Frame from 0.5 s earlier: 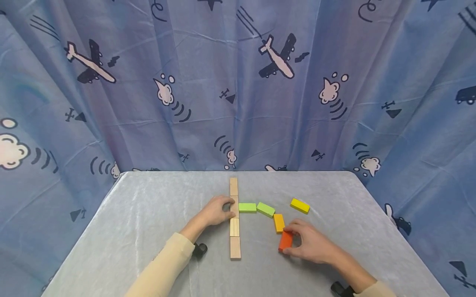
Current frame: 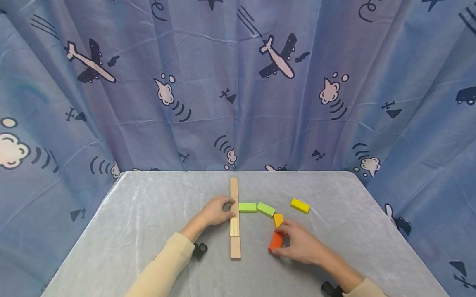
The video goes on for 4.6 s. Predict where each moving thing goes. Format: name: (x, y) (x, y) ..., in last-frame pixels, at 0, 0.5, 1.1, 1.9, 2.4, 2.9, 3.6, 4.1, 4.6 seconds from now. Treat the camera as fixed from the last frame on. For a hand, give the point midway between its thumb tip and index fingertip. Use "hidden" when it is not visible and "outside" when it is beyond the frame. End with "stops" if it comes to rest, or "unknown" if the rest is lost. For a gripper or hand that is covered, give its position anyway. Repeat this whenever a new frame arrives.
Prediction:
yellow block: (300, 205) (300, 205) (300, 205) (300, 205) (300, 205) (300, 206) (295, 207) (282, 214) (267, 226)
right hand: (281, 242) (281, 248) (282, 246) (296, 224) (307, 207) (310, 204) (304, 206) (291, 214) (276, 227)

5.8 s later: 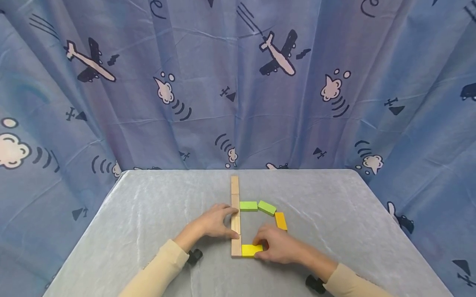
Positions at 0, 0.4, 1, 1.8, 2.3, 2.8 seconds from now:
right hand: (261, 251) (263, 249) (280, 242) (276, 246) (280, 236) (286, 221)

